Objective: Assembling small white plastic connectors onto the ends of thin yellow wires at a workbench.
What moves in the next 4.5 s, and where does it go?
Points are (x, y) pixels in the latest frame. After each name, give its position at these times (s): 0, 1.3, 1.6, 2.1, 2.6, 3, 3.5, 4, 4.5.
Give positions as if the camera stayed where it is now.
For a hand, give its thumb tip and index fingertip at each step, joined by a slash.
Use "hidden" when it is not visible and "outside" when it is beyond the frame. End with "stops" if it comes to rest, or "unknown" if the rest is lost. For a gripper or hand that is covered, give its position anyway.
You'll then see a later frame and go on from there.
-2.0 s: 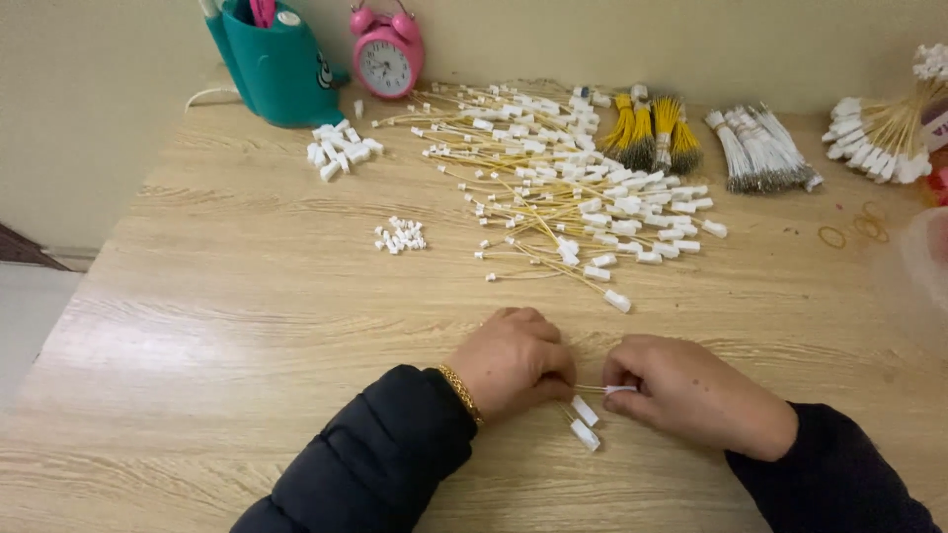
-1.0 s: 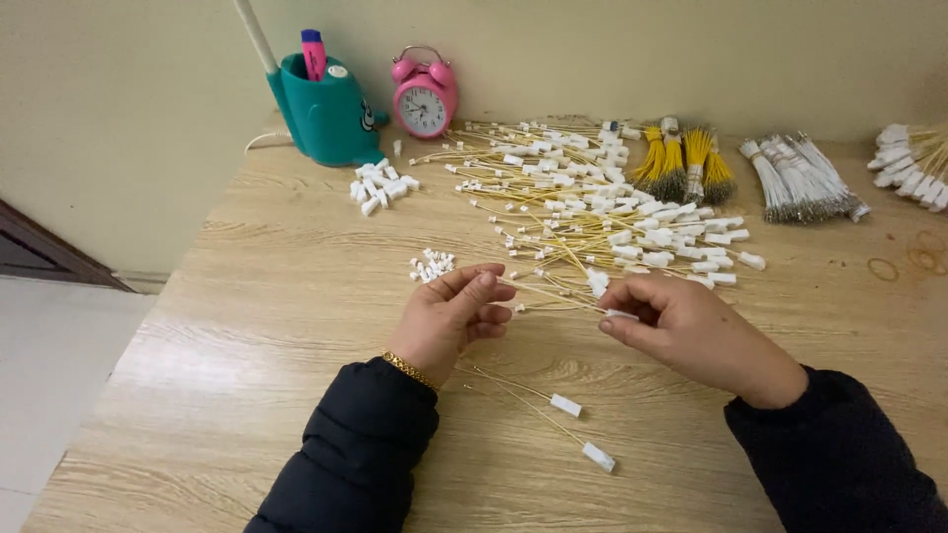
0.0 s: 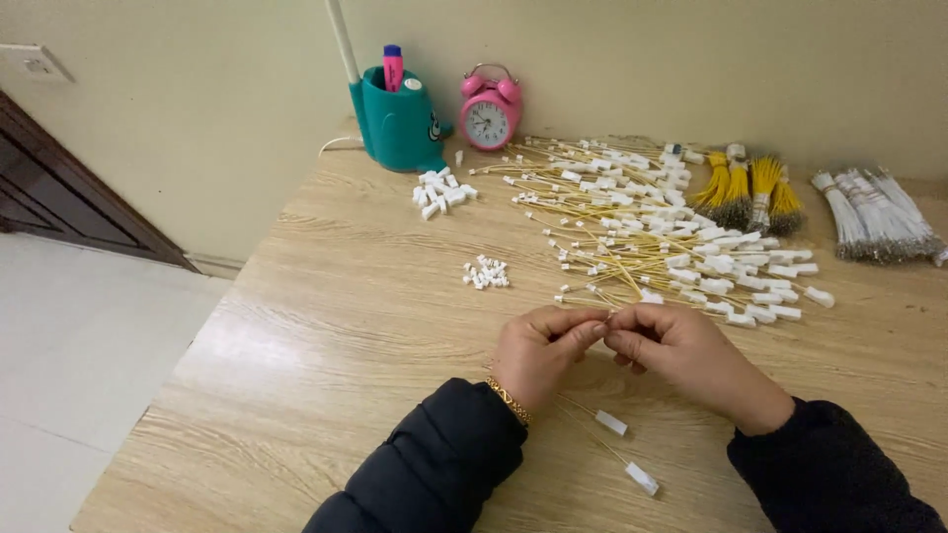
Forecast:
yellow and white wire pair with white plug: (625, 320) (635, 331) (633, 330) (640, 333) (673, 333) (681, 337) (688, 342) stops
left hand: (606, 326)/(604, 312) (506, 284)/(504, 281) (502, 286)/(499, 277) (541, 277)/(537, 261) (603, 320)/(602, 305) (595, 313)/(604, 302) (599, 320)/(595, 307) (601, 323)/(593, 312) (602, 327)/(594, 316)
right hand: (608, 336)/(599, 338) (616, 322)/(612, 331) (613, 324)/(610, 333) (619, 336)/(613, 333) (635, 325)/(624, 327) (641, 329)/(631, 329) (642, 330)/(639, 334) (648, 331)/(645, 335) (651, 330)/(652, 339)

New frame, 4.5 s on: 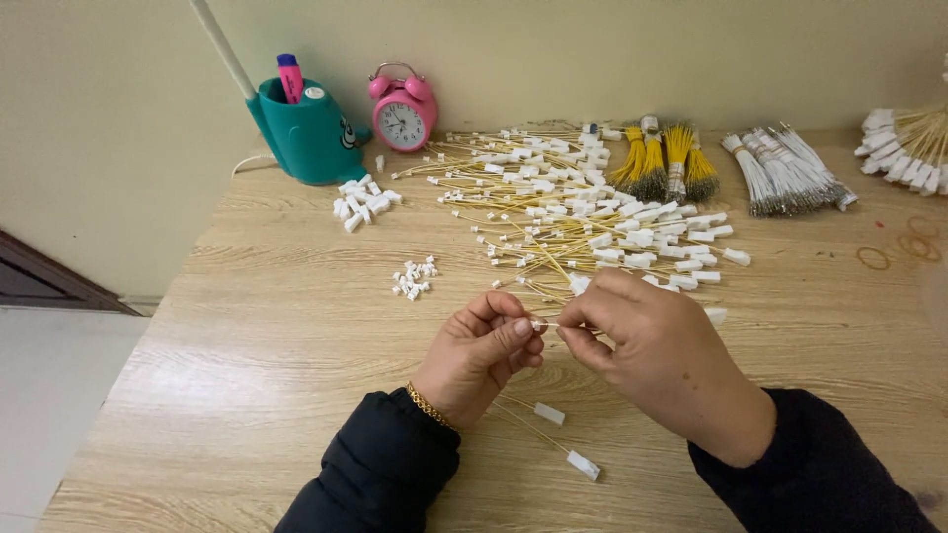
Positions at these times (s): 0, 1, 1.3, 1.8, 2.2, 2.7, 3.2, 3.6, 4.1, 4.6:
yellow and white wire pair with white plug: (607, 330) (603, 329) (604, 330) (606, 331) (599, 332) (590, 329) (600, 310) stops
right hand: (566, 322)/(567, 332) (565, 325)/(571, 332) (565, 324)/(571, 334) (560, 332)/(569, 344) (555, 359)/(544, 340) (543, 416)/(552, 421) (550, 335)/(562, 330) (551, 328)/(561, 333) stops

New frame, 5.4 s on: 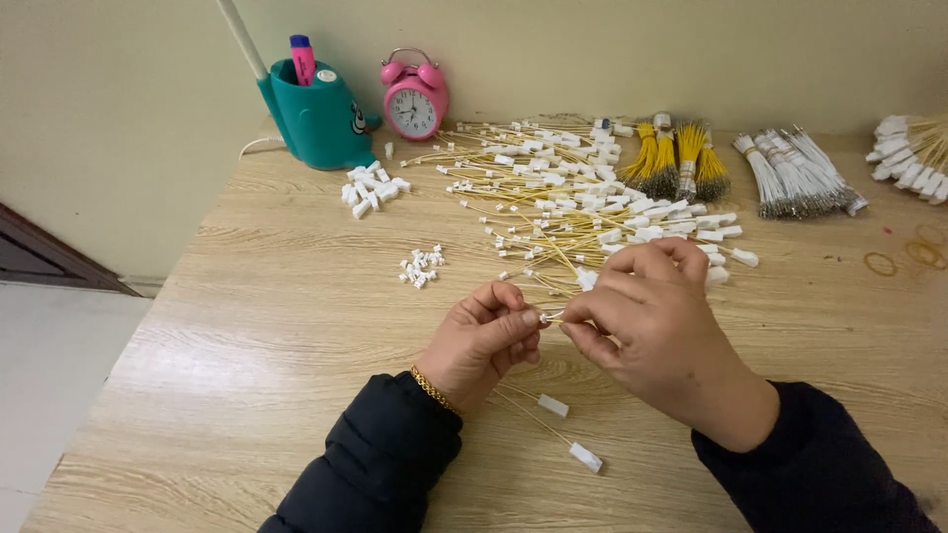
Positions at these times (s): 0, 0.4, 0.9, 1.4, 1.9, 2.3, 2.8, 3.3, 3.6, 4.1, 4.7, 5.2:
yellow and white wire pair with white plug: (607, 301) (599, 294) (558, 300) (558, 300) (558, 300) (558, 300) (558, 300) (558, 300) (558, 300) (558, 300) hidden hidden
yellow and white wire pair with white plug: (523, 394) (523, 394) (525, 385) (558, 275) (556, 274) (560, 273) (582, 301) (570, 289) (573, 307) (571, 312) (611, 308) (616, 310)
left hand: (536, 319)/(517, 310) (531, 310)/(515, 303) (509, 295)/(495, 268) (467, 256)/(489, 257) (494, 277)/(498, 261) (481, 266)/(498, 266) (552, 301)/(555, 287) (511, 294)/(503, 267) (428, 272)/(433, 260) (440, 264)/(438, 255) (534, 306)/(540, 288) (536, 309)/(539, 297)
right hand: (566, 314)/(576, 329) (549, 315)/(561, 315) (549, 405)/(557, 382) (636, 277)/(613, 285) (642, 268)/(620, 279) (638, 264)/(619, 277) (559, 313)/(552, 313) (572, 287)/(579, 315) (564, 308)/(565, 321) (556, 320)/(556, 320) (575, 311)/(569, 312) (578, 310)/(574, 315)

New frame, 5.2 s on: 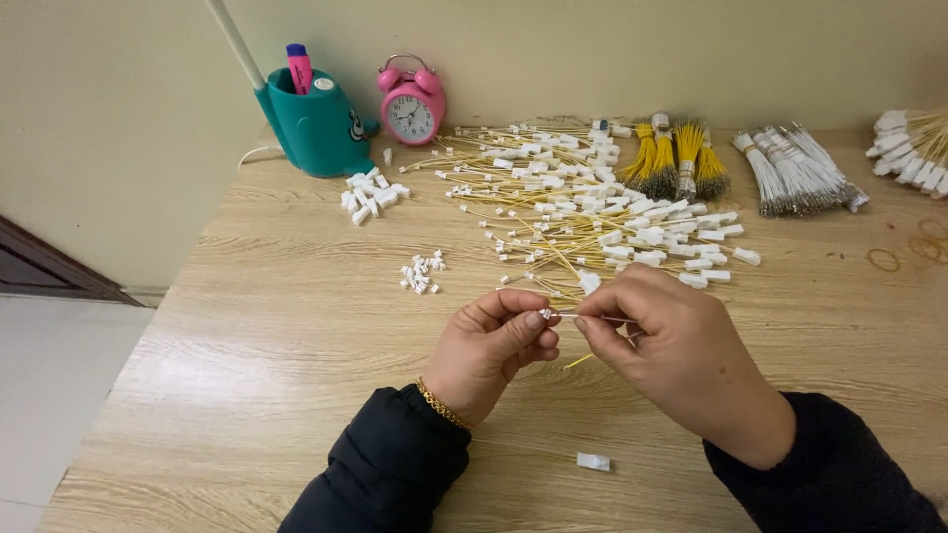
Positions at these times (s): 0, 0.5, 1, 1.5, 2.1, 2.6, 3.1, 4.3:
right hand: (583, 322)/(580, 327) (584, 323)/(583, 325) (583, 328)/(578, 330) (577, 358)/(565, 347) (583, 329)/(590, 333) (584, 324)/(590, 330) (587, 315)/(594, 332) (568, 323)/(579, 338)

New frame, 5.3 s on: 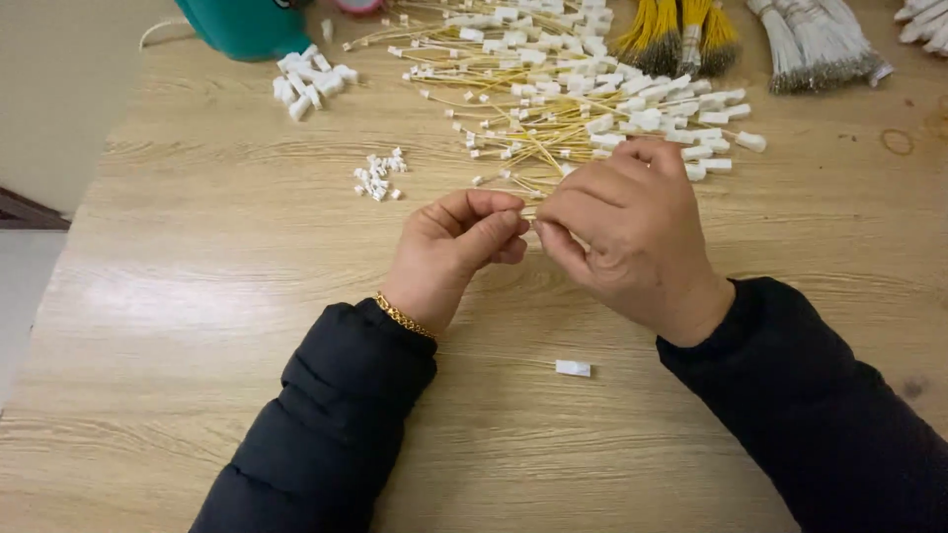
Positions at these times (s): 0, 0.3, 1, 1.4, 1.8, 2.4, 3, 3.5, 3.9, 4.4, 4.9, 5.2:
yellow and white wire pair with white plug: (592, 210) (559, 214) (519, 225) (519, 225) (519, 225) (519, 225) (519, 225) (519, 225) hidden hidden hidden hidden
yellow and white wire pair with white plug: (512, 361) (512, 361) (582, 228) (591, 219) (576, 228) (552, 220) (552, 239) (557, 246) (604, 230) (610, 223) stops
left hand: (513, 218)/(519, 208) (510, 219)/(508, 203) (484, 193)/(523, 213) (506, 228)/(515, 222) (542, 252)/(551, 247) (405, 179)/(392, 161) (398, 195)/(395, 191) (416, 194)/(412, 189) (494, 201)/(519, 211) (512, 227)/(508, 194) (498, 216)/(511, 200) (497, 212)/(510, 201)
right hand: (546, 203)/(549, 229) (545, 336)/(533, 278) (679, 240)/(693, 237) (678, 228)/(697, 231) (559, 242)/(538, 240) (532, 206)/(545, 240) (535, 242)/(531, 255) (529, 253)/(522, 262) (550, 236)/(539, 236) (553, 225)/(544, 222) (554, 227)/(551, 227) (556, 231)/(560, 225)

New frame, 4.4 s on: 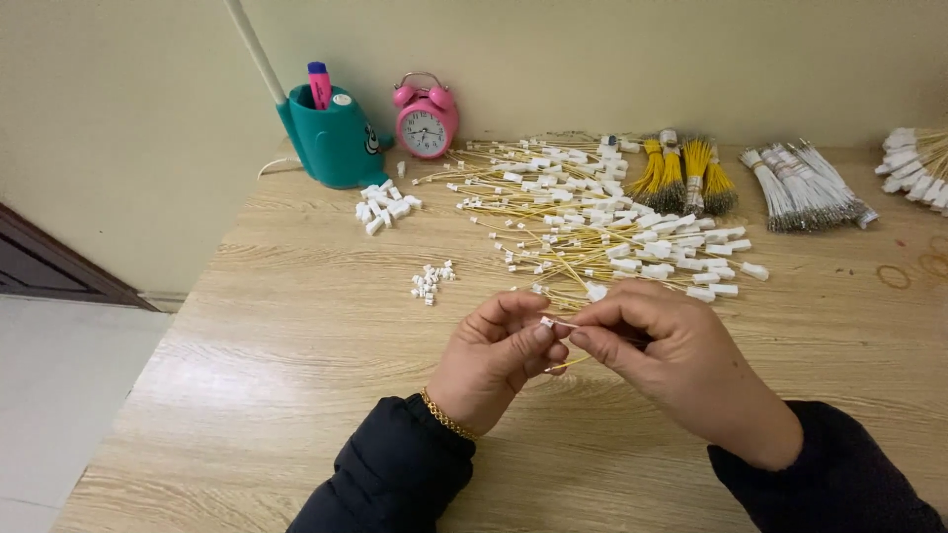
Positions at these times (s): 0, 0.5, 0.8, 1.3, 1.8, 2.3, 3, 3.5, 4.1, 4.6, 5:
left hand: (546, 334)/(543, 307) (534, 324)/(545, 312) (533, 321)/(544, 313) (523, 306)/(541, 317) (532, 315)/(550, 323) (539, 320)/(556, 332) (545, 323)/(554, 341) (547, 325)/(554, 340) (529, 311)/(540, 330) (534, 316)/(544, 333) (535, 316)/(543, 333)
right hand: (579, 336)/(572, 333) (580, 337)/(578, 337) (582, 341)/(585, 336) (581, 340)/(577, 336) (588, 332)/(590, 340) (592, 328)/(590, 338) (593, 330)/(594, 334) (575, 345)/(573, 343) (568, 368)/(558, 357) (571, 336)/(582, 340) (576, 331)/(589, 342)

